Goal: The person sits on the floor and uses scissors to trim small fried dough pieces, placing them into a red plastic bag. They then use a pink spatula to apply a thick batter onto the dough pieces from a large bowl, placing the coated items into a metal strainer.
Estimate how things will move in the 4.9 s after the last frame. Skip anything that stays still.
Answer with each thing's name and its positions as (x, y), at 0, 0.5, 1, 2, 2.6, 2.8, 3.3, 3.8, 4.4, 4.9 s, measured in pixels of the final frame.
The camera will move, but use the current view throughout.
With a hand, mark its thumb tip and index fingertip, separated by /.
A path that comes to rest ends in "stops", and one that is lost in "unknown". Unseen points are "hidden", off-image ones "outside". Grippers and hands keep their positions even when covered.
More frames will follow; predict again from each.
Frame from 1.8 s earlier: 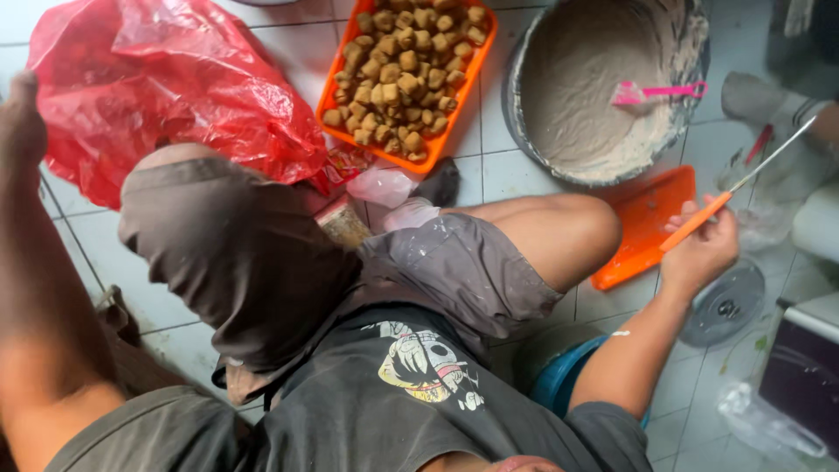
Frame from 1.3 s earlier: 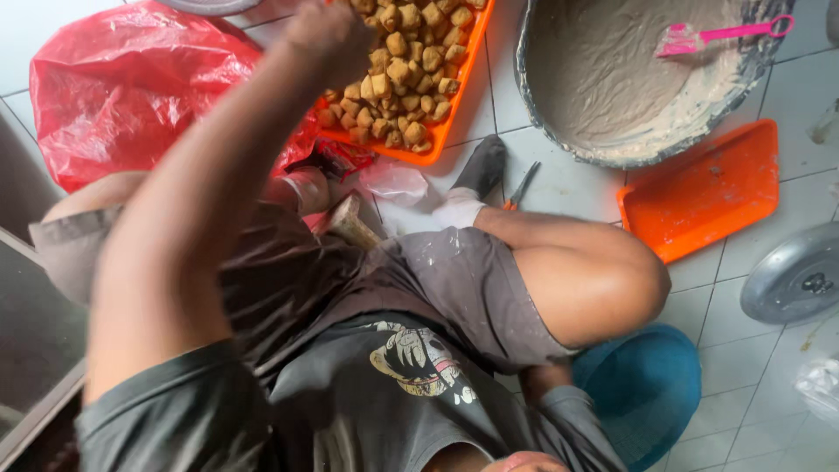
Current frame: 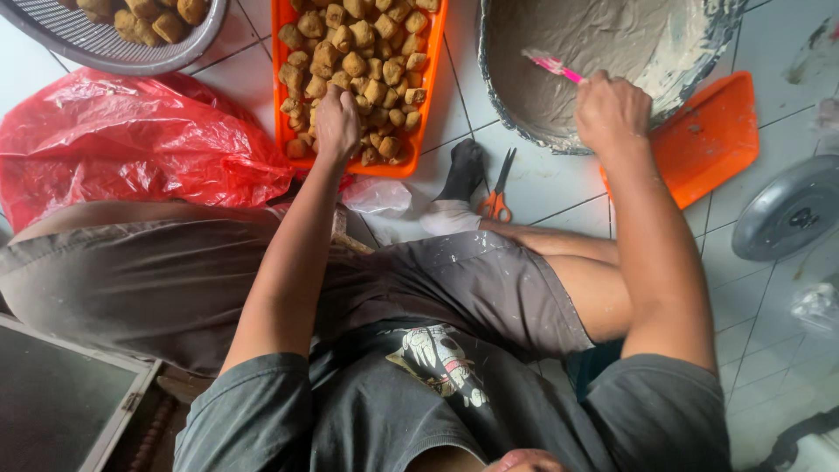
pink spatula: (557, 67) (506, 75) (584, 30) (523, 50) (553, 41) (530, 73) (650, 49) (707, 134) (579, 63) (577, 55)
fried dough piece: hidden hidden (483, 36) (455, 42) (470, 30) (430, 43) hidden hidden hidden hidden
fried dough piece: hidden hidden hidden hidden hidden hidden hidden hidden (451, 56) (501, 114)
left hand: (347, 90)/(346, 96) (394, 97)/(405, 92) (472, 45)/(482, 22) (442, 48)/(455, 43) (446, 99)/(449, 7) (443, 84)/(432, 23) outside unknown
right hand: (585, 83)/(598, 86) (512, 80)/(507, 75) (580, 85)/(572, 76) (515, 104)/(497, 100) (561, 78)/(575, 49) (555, 100)/(577, 82) (658, 95)/(592, 113) (705, 148)/(689, 144) (541, 123)/(536, 119) (510, 120)/(524, 106)

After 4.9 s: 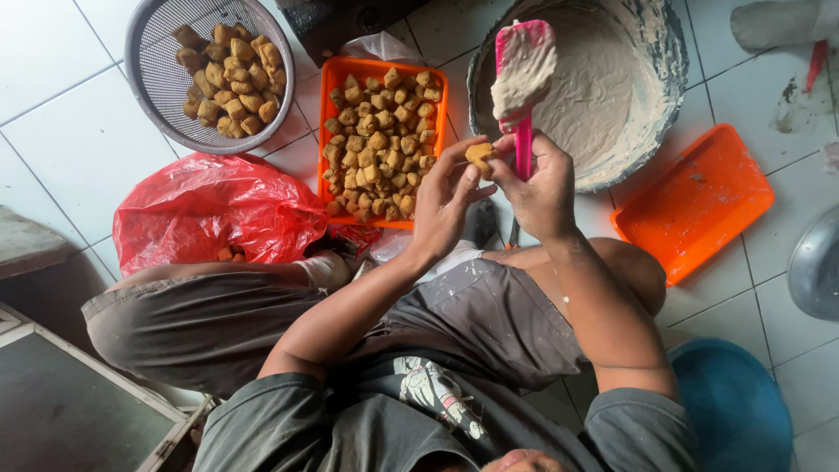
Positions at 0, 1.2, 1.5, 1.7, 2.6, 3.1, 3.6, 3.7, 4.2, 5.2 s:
pink spatula: (523, 102) (523, 97) (515, 110) (510, 104) (534, 128) (527, 142) (561, 79) (566, 72) (567, 73) (575, 117)
fried dough piece: (481, 156) (490, 117) (434, 94) (365, 33) hidden hidden hidden hidden hidden hidden
fried dough piece: hidden hidden hidden hidden hidden hidden (534, 154) (523, 148) (510, 161) (511, 104)
left hand: (479, 168)/(482, 142) (462, 145)/(485, 105) (442, 107)/(441, 92) (375, 48)/(376, 43) (385, 199)/(378, 179) (368, 153)/(358, 154) (528, 166)/(521, 152) (524, 164)/(516, 151) (498, 161)/(507, 166) (514, 142)/(508, 98)
right hand: (488, 159)/(498, 149) (539, 132)/(539, 117) (533, 137)/(545, 121) (539, 135)/(542, 124) (556, 149)/(551, 142) (546, 162)/(539, 152) (523, 160)/(539, 137) (528, 146)/(536, 131) (526, 150)/(532, 135) (586, 146)/(604, 131)

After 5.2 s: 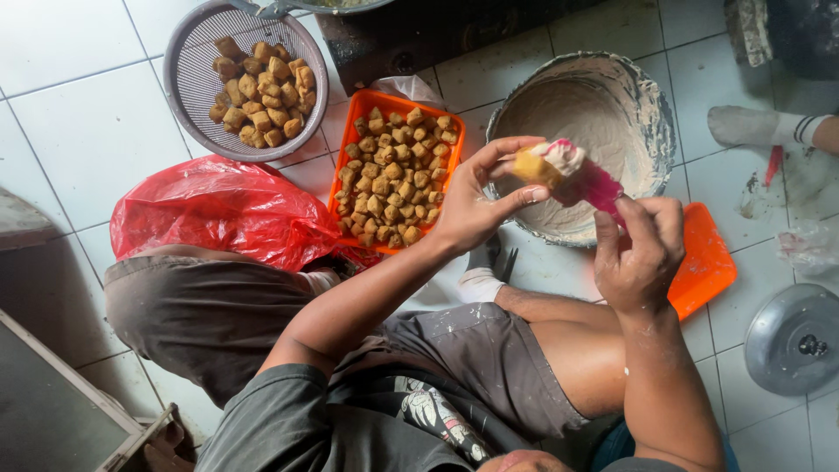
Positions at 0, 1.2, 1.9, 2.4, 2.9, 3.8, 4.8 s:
pink spatula: (593, 184) (631, 179) (636, 186) (619, 190) (623, 198) (561, 192) (554, 205)
fried dough piece: hidden hidden hidden (549, 224) (541, 231) (527, 194) (383, 99)
left hand: (539, 197)/(537, 158) (369, 43)/(356, 45) (411, 180)/(411, 164) (531, 236)/(539, 217) (521, 220)/(529, 218) (522, 209)/(533, 178) (391, 94)/(393, 106)
right hand: (600, 210)/(618, 199) (637, 216)/(603, 223) (614, 225)/(598, 238) (554, 239)/(570, 218) (559, 242)/(572, 227) (572, 228)/(566, 221) (573, 237)/(581, 224)

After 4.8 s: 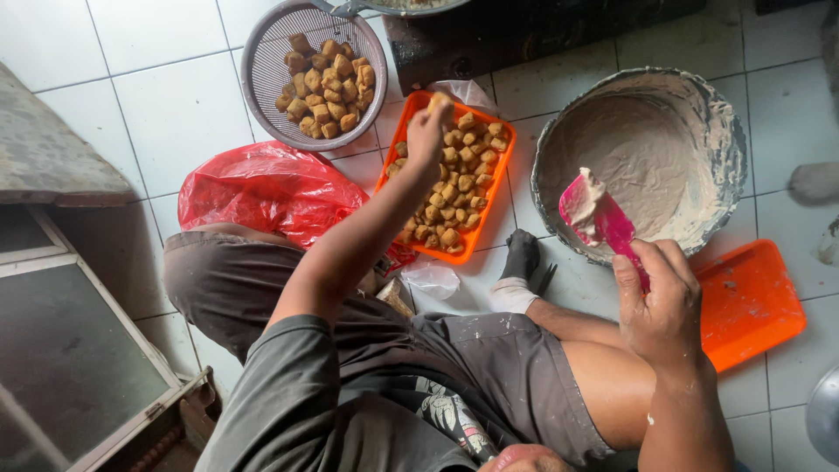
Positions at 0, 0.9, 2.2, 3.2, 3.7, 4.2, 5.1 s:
pink spatula: (603, 223) (572, 242) (639, 194) (652, 198) (607, 196) (624, 212) (685, 205)
fried dough piece: hidden hidden (588, 227) (579, 232) (574, 203) (572, 192) hidden
left hand: (448, 100)/(448, 111) (420, 246)/(419, 218) (575, 211)/(580, 228) (578, 230)/(588, 231) (574, 215)/(567, 153) (569, 211)/(578, 178) (443, 107)/(435, 93)
right hand: (620, 258)/(630, 246) (588, 257)/(582, 248) (573, 253)/(603, 225) (611, 241)/(619, 231) (629, 231)/(621, 222) (631, 242)/(652, 233) (679, 243)/(652, 251)

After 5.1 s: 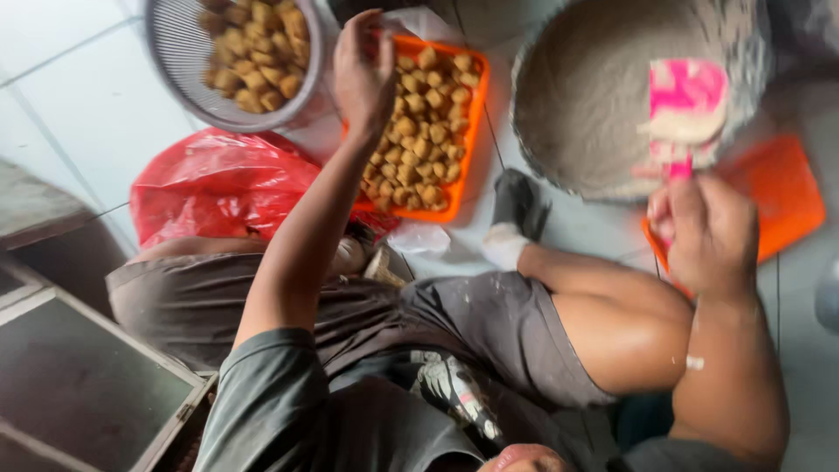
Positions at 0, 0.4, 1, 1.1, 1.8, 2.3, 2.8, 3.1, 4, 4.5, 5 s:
pink spatula: (684, 128) (577, 176) (682, 167) (707, 164) (626, 135) (635, 146) (620, 138) (629, 152) (682, 142) (688, 151) (607, 158)
fried dough piece: hidden hidden hidden hidden (562, 185) (568, 178) (561, 150) (559, 140) hidden hidden hidden
left hand: (387, 41)/(374, 24) (410, 222)/(406, 183) (420, 182)/(406, 164) (422, 183)/(413, 167) (560, 188)/(576, 157) (551, 171)/(558, 170) (547, 186)/(532, 98) (557, 174)/(549, 93) (386, 82)/(362, 51) (394, 126)/(375, 106) (483, 113)/(480, 110)
right hand: (676, 177)/(646, 187) (603, 187)/(600, 186) (677, 193)/(679, 191) (701, 203)/(701, 195) (566, 203)/(587, 182) (604, 198)/(588, 195) (634, 178)/(633, 168) (633, 186)/(656, 172) (692, 181)/(635, 196) (687, 192)/(635, 207) (607, 191)/(591, 210)

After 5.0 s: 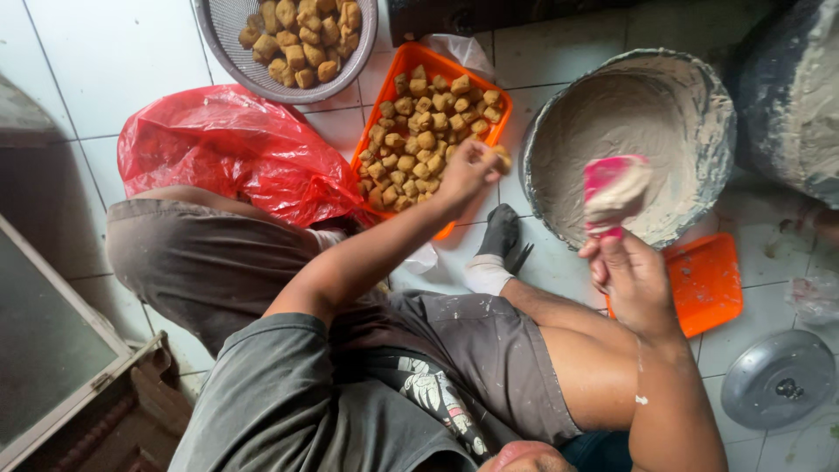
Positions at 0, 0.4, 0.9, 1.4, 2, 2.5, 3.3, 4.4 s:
pink spatula: (611, 210) (670, 194) (654, 214) (651, 206) (620, 205) (636, 199) (560, 238) (683, 190)
fried dough piece: (499, 159) (591, 225) (591, 197) (624, 217) (442, 70) hidden hidden hidden
left hand: (501, 148)/(498, 145) (589, 231)/(602, 224) (575, 183)/(569, 188) (583, 225)/(597, 178) (454, 81)/(442, 37) outside (374, 213)/(381, 187) (588, 223)/(600, 206)
right hand: (607, 238)/(587, 252) (599, 241)/(620, 231) (644, 250)/(605, 249) (651, 249)/(643, 236) (624, 247)/(621, 233) (634, 246)/(603, 236) (580, 250)/(576, 250) (600, 240)/(617, 225)

